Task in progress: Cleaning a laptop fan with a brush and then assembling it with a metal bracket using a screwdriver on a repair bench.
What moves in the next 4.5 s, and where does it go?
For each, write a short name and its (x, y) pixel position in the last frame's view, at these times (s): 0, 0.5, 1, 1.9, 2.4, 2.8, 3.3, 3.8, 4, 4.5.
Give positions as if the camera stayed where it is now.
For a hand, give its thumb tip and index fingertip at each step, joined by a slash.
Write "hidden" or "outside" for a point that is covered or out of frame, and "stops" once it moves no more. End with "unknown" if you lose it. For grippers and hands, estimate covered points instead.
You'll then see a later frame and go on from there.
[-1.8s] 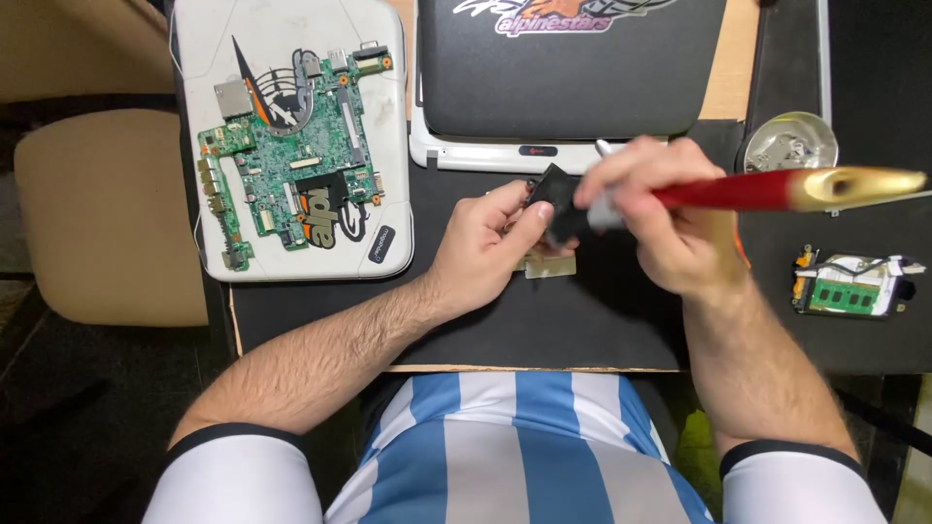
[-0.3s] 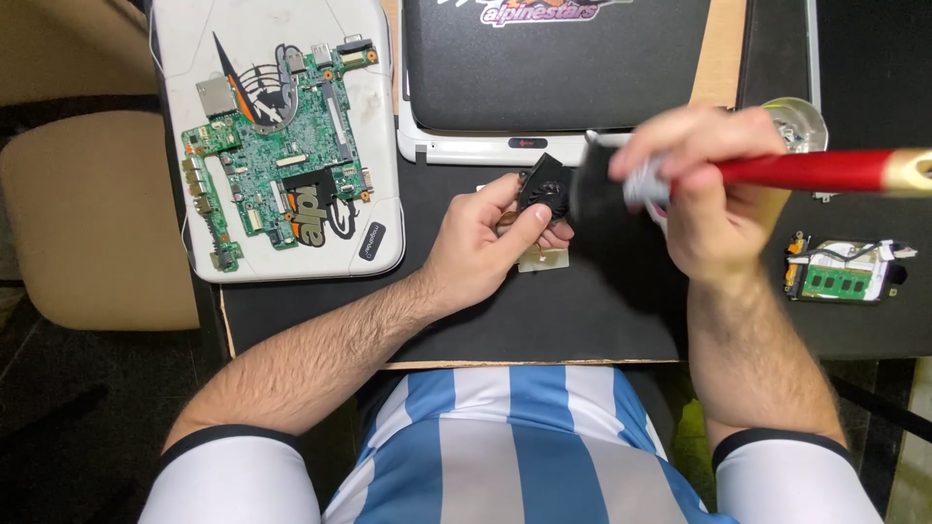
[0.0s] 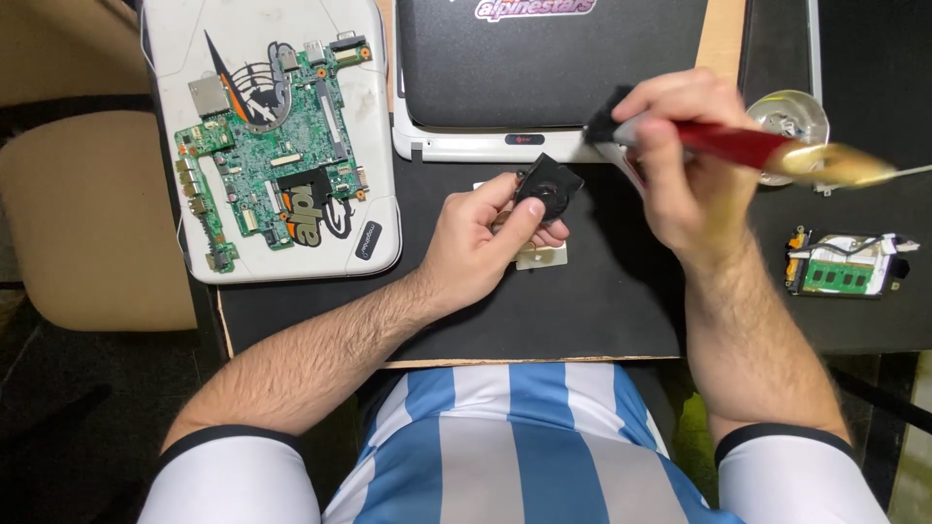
red-handled paintbrush: (699, 141) (661, 174) (724, 145) (723, 142) (667, 151) (669, 191) (673, 181) (704, 120) (688, 171) (723, 139)
left hand: (538, 203)/(533, 230) (539, 202)/(551, 196) (533, 198)/(537, 211) (544, 210)/(547, 225) (541, 210)/(535, 230) (534, 201)/(505, 230) (536, 205)/(518, 227) (536, 206)/(515, 237) (523, 184)/(505, 221) (538, 203)/(541, 219)
right hand: (651, 117)/(648, 120) (604, 165)/(603, 168) (697, 144)/(668, 151) (697, 128)/(685, 127) (613, 143)/(611, 155) (606, 208)/(597, 199) (606, 179)/(602, 193) (654, 92)/(648, 108) (651, 190)/(626, 189) (705, 139)/(670, 149)

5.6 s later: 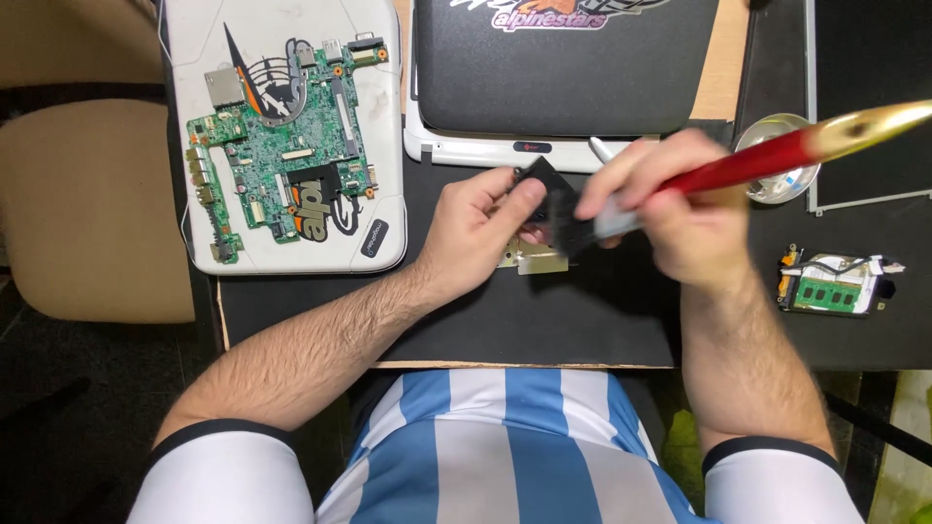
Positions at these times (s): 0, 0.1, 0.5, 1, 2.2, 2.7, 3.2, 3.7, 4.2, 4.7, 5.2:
red-handled paintbrush: (692, 183) (667, 186) (723, 174) (694, 156) (691, 150) (697, 188) (714, 155) (732, 172) (751, 165) (710, 149) (874, 236)
small black laptop fan: (545, 191) (548, 197) (548, 183) (549, 187) (553, 192) (558, 198) (553, 190) (540, 186) (551, 193) (571, 226) (580, 249)
left hand: (536, 186)/(498, 223) (542, 215)/(552, 212) (541, 203)/(526, 224) (538, 197)/(536, 223) (547, 214)/(558, 224) (557, 222)/(569, 226) (543, 207)/(558, 216) (533, 187)/(534, 213) (543, 208)/(555, 220) (558, 236)/(565, 254) (564, 254)/(575, 243)
right hand: (651, 199)/(624, 202) (618, 202)/(603, 206) (696, 180)/(662, 180) (639, 125)/(632, 134) (623, 141)/(620, 163) (638, 180)/(624, 186) (654, 135)/(647, 145) (693, 164)/(669, 160) (721, 163)/(688, 166) (653, 123)/(640, 132) (848, 232)/(858, 229)

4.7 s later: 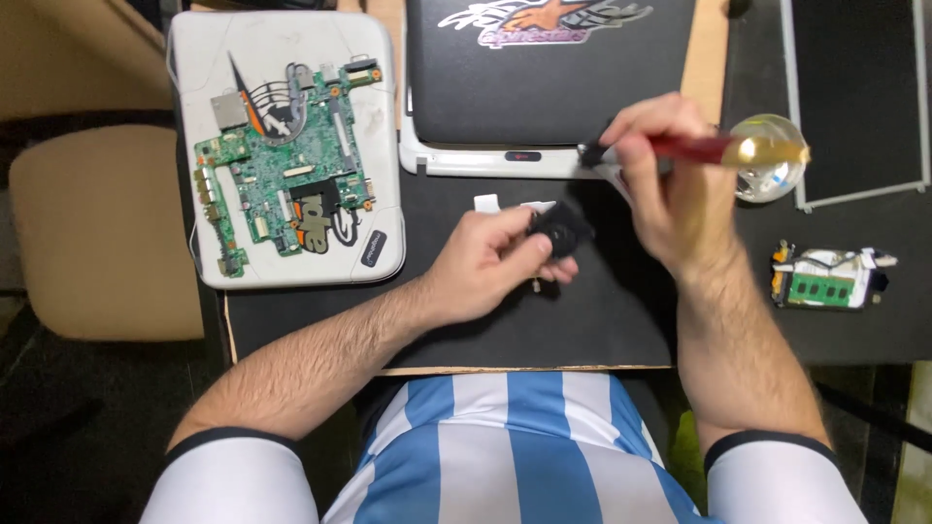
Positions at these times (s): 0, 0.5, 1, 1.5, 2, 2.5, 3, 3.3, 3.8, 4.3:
red-handled paintbrush: (670, 148) (847, 226) (928, 235) (908, 245) stops
small black laptop fan: (561, 230) (578, 259) (591, 301) (593, 319) (621, 296) (603, 293) (591, 296) (580, 297) (586, 296) (592, 295)
flat silver metal bracket: (510, 215) (510, 215) (510, 215) (510, 215) (523, 233) (514, 228) (512, 226) (554, 198) (649, 275) (625, 249)
left hand: (549, 240)/(557, 257) (556, 258)/(566, 247) (570, 286)/(569, 285) (571, 304)/(586, 261) (524, 234)/(522, 210) (491, 275)/(488, 211) (492, 271)/(490, 219) (536, 240)/(527, 200) (605, 316)/(615, 296) (580, 281)/(577, 289)
right hand: (631, 129)/(621, 138) (832, 227)/(842, 223) (902, 217)/(920, 214) (606, 302)/(602, 274) (623, 301)/(656, 283) (605, 305)/(624, 275) (588, 305)/(612, 284) (588, 318)/(596, 296) (644, 287)/(646, 266) (647, 282)/(748, 230)

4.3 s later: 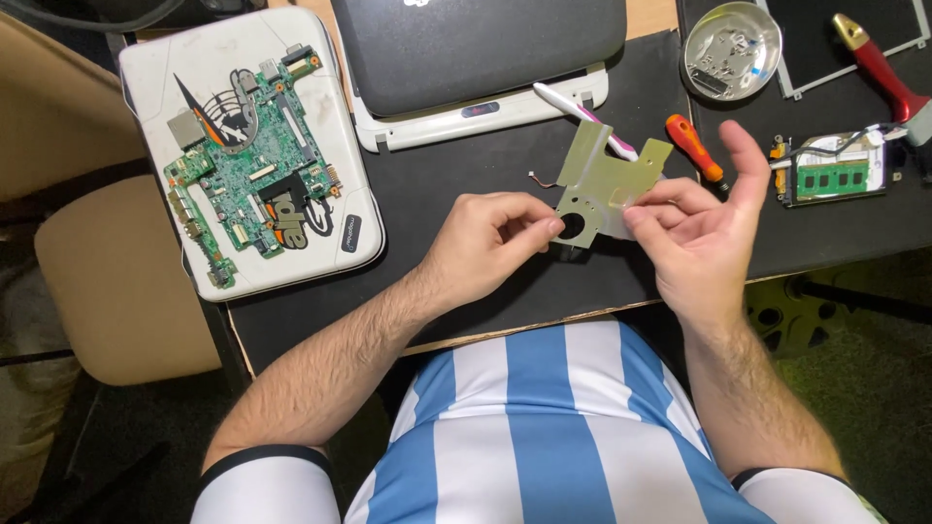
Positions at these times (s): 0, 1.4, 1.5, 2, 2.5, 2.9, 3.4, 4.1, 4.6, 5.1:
small black laptop fan: (571, 227) (571, 227) (571, 227) (571, 227) (571, 227) (571, 227) (571, 227) (553, 236) (532, 247) (518, 240)
flat silver metal bracket: (609, 186) (611, 304) (618, 284) (600, 222) (586, 227) (610, 202) (582, 187) (606, 196) (555, 210) (552, 205)
left hand: (557, 224)/(556, 233) (578, 298)/(577, 285) (578, 280)/(580, 275) (566, 251)/(574, 246) (564, 251)/(567, 242) (541, 229)/(561, 210) (537, 215)/(547, 220) (537, 264)/(546, 193) (517, 273)/(515, 186) (515, 265)/(509, 194)
right hand: (630, 212)/(723, 130) (618, 300)/(663, 329) (592, 274)/(654, 259) (591, 247)/(610, 224) (576, 253)/(595, 226) (612, 225)/(658, 175) (591, 232)/(595, 224) (620, 238)/(628, 228) (576, 244)/(576, 232) (566, 241)/(568, 232)

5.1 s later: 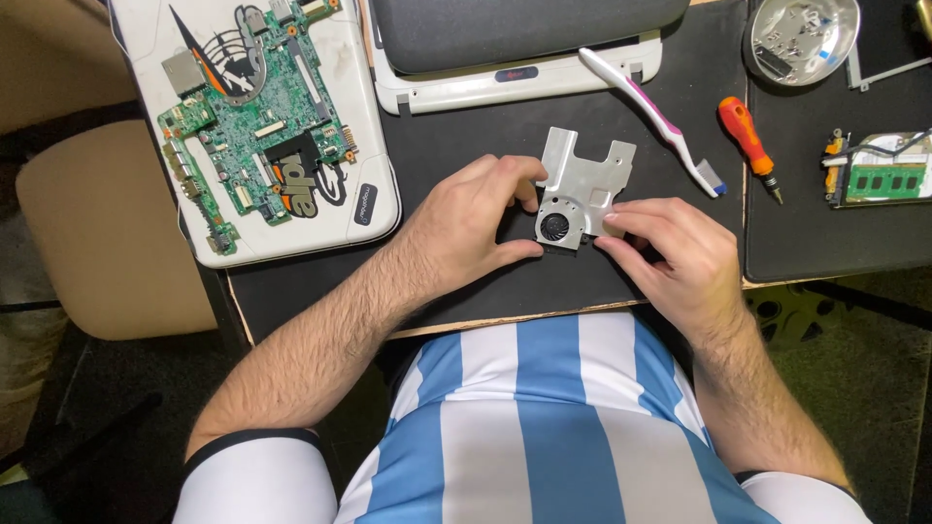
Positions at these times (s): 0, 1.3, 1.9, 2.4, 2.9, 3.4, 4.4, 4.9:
left hand: (538, 248)/(541, 172) (548, 236)/(543, 209) (555, 238)/(546, 210) (557, 236)/(548, 208) (555, 237)/(546, 204) (546, 253)/(545, 208) (554, 237)/(522, 200) (553, 241)/(535, 182)
right hand: (597, 228)/(601, 217) (605, 212)/(603, 211) stops

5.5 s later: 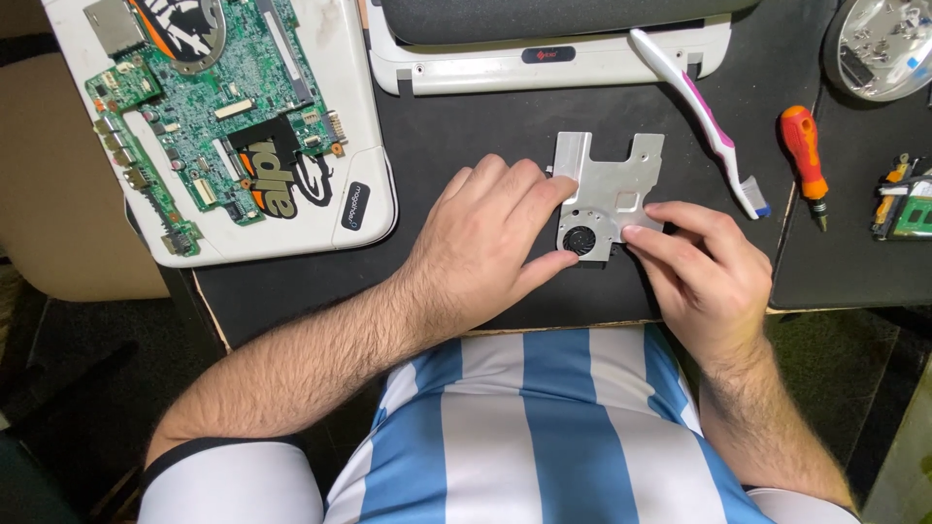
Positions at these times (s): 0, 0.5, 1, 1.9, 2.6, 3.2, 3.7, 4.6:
left hand: (573, 257)/(565, 188) (574, 253)/(566, 187) (574, 253)/(568, 186) (576, 253)/(579, 160) (574, 254)/(577, 162) (574, 254)/(577, 163) (574, 254)/(577, 163) (574, 249)/(584, 227)
right hand: (635, 230)/(633, 231) (630, 230)/(634, 231) (631, 226)/(633, 229) (619, 234)/(632, 229) (605, 238)/(622, 226) (619, 235)/(631, 225) (621, 235)/(627, 228) (608, 232)/(614, 220)

